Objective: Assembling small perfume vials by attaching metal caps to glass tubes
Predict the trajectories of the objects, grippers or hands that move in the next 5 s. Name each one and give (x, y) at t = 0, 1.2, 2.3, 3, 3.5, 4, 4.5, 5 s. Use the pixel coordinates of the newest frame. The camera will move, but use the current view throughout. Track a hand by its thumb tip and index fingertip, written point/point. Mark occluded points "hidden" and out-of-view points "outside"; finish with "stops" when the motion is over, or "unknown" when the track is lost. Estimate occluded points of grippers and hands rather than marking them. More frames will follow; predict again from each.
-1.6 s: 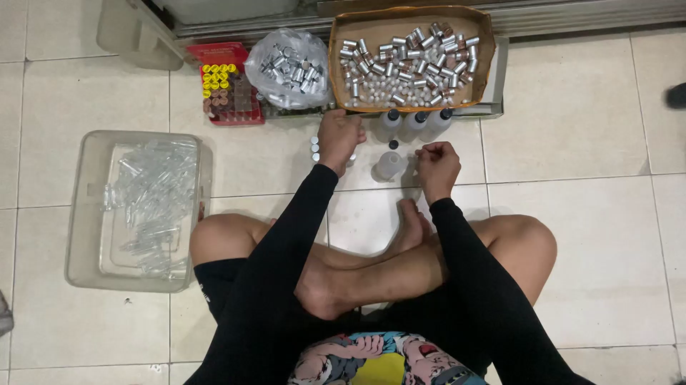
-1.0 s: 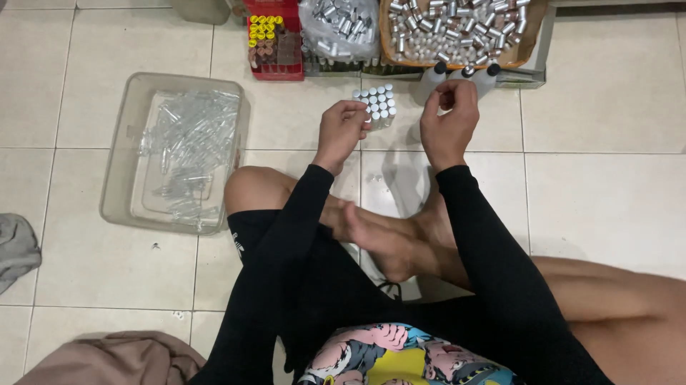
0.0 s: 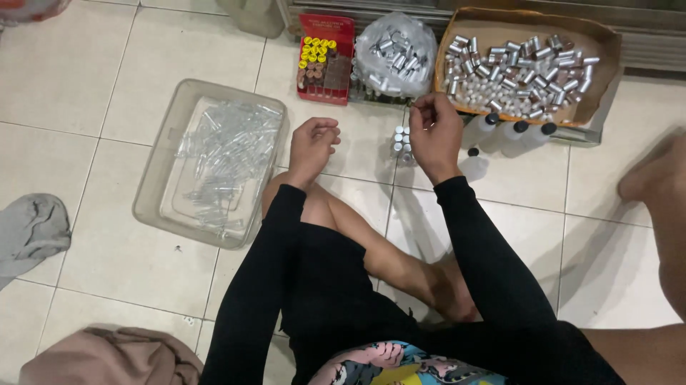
small clear glass vial: hidden hidden hidden hidden (338, 138) (424, 167) (407, 178) (423, 194)
left hand: (336, 133)/(336, 125) (252, 211)/(249, 200) (261, 209)/(261, 201) (260, 224)/(263, 213) (279, 174)/(273, 158) (426, 164)/(433, 156) (413, 182)/(418, 176) (434, 197)/(438, 187)
right hand: (414, 108)/(418, 105) (289, 159)/(279, 163) (281, 159)/(277, 160) (261, 160)/(257, 151) (346, 151)/(341, 145) (435, 184)/(433, 173) (467, 184)/(493, 173) (463, 166)/(480, 153)

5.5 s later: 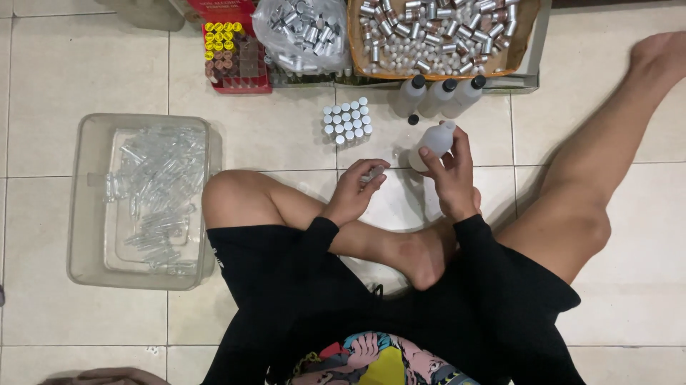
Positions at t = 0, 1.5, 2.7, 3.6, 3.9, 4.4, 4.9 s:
small clear glass vial: (372, 174) (423, 164) (425, 168) (414, 168) (414, 167) (418, 165) (421, 165)
uncapped translucent plastic bottle: (432, 145) (485, 146) (490, 140) (481, 137) (482, 135) (487, 133) (492, 132)
left hand: (382, 175)/(388, 164) (435, 169)/(444, 152) (441, 172)/(446, 150) (432, 172)/(435, 149) (430, 170)/(435, 148) (434, 170)/(439, 148) (436, 169)/(442, 146)
right hand: (424, 148)/(444, 126) (459, 162)/(489, 119) (460, 160)/(481, 120) (450, 158)/(466, 120) (452, 156)/(466, 119) (455, 152)/(471, 116) (458, 153)/(473, 117)

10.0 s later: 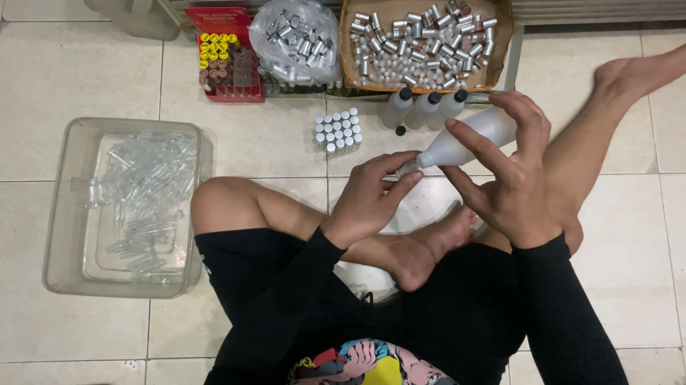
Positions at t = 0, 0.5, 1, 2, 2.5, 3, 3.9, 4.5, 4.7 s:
small clear glass vial: (405, 169) (406, 169) (407, 170) (409, 171) (403, 171) (394, 167) (387, 164) (380, 168) (367, 161)
uncapped translucent plastic bottle: (472, 136) (471, 136) (472, 137) (474, 139) (453, 156) (423, 178) (418, 180) (407, 180) (403, 171)
left hand: (418, 174)/(422, 154) (418, 175)/(422, 155) (420, 175)/(424, 155) (423, 177)/(427, 156) (417, 173)/(426, 153) (405, 174)/(405, 158) (400, 175)/(403, 155) (394, 175)/(394, 155) (372, 166)/(377, 155)
right hand: (443, 153)/(451, 123) (443, 155)/(451, 124) (445, 153)/(453, 123) (446, 157)/(450, 128) (431, 174)/(454, 129) (405, 193)/(422, 154) (400, 193)/(414, 155) (394, 191)/(406, 158) (397, 176)/(411, 151)

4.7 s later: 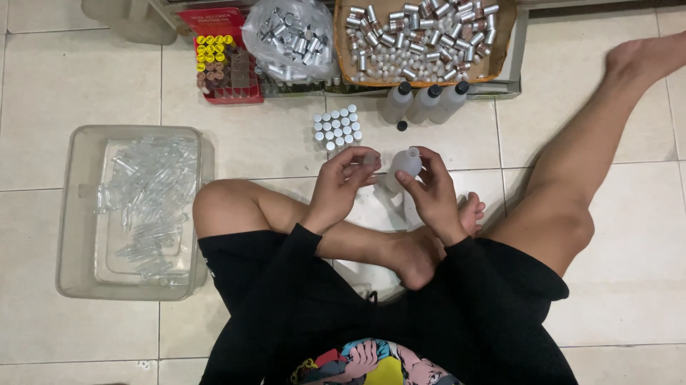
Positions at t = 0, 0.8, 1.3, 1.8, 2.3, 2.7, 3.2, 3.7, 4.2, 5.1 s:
small clear glass vial: (368, 160) (362, 183) (361, 184) (364, 184) (364, 185) (363, 184) (376, 185) (383, 188) stops
small white roller-ball plug: hidden hidden hidden hidden hidden hidden (420, 151) (396, 185) stops
left hand: (373, 165)/(378, 153) (367, 187)/(369, 176) (367, 186)/(371, 178) (370, 186)/(372, 176) (370, 186)/(375, 177) (369, 186)/(373, 178) (375, 186)/(380, 176) (390, 195)/(394, 181) (390, 194)/(396, 181) (388, 189)/(396, 180)
right hand: (399, 174)/(413, 148) (407, 164)/(438, 146) (419, 76)/(412, 69) (420, 78)/(417, 77) (428, 70)/(426, 68) (427, 61)/(432, 60) (423, 153)/(420, 142) (400, 187)/(395, 177) (398, 192)/(392, 186) (401, 189)/(399, 194)

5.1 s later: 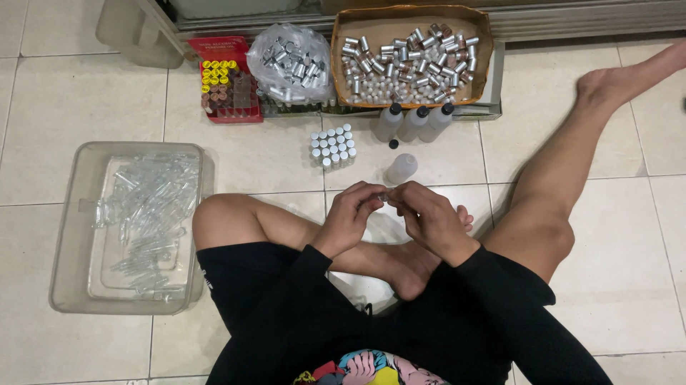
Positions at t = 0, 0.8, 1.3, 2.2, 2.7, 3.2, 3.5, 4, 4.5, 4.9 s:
small clear glass vial: (379, 198) (379, 200) (379, 197) (380, 213) (390, 197) (373, 195) (371, 198) (296, 166) (284, 157) (280, 163)
small white roller-ball plug: (387, 196) (387, 198) (386, 194) (389, 213) (399, 196) (384, 194) (382, 196) (307, 161) (289, 149) (291, 156)
left hand: (382, 199)/(389, 190) (379, 203)/(387, 194) (377, 201)/(385, 194) (373, 214)/(387, 212) (379, 201)/(397, 192) (369, 200)/(380, 187) (367, 203)/(376, 189) (300, 165)/(298, 159) (271, 155)/(283, 160) (270, 156)/(279, 159)
right hand: (395, 199)/(393, 204) (396, 202)/(392, 210) (386, 200)/(388, 205) (391, 213)/(401, 213) (404, 192)/(407, 204) (389, 189)/(388, 198) (389, 189)/(387, 209) (397, 143)/(400, 144) (328, 81)/(313, 79) (327, 75)/(296, 54)

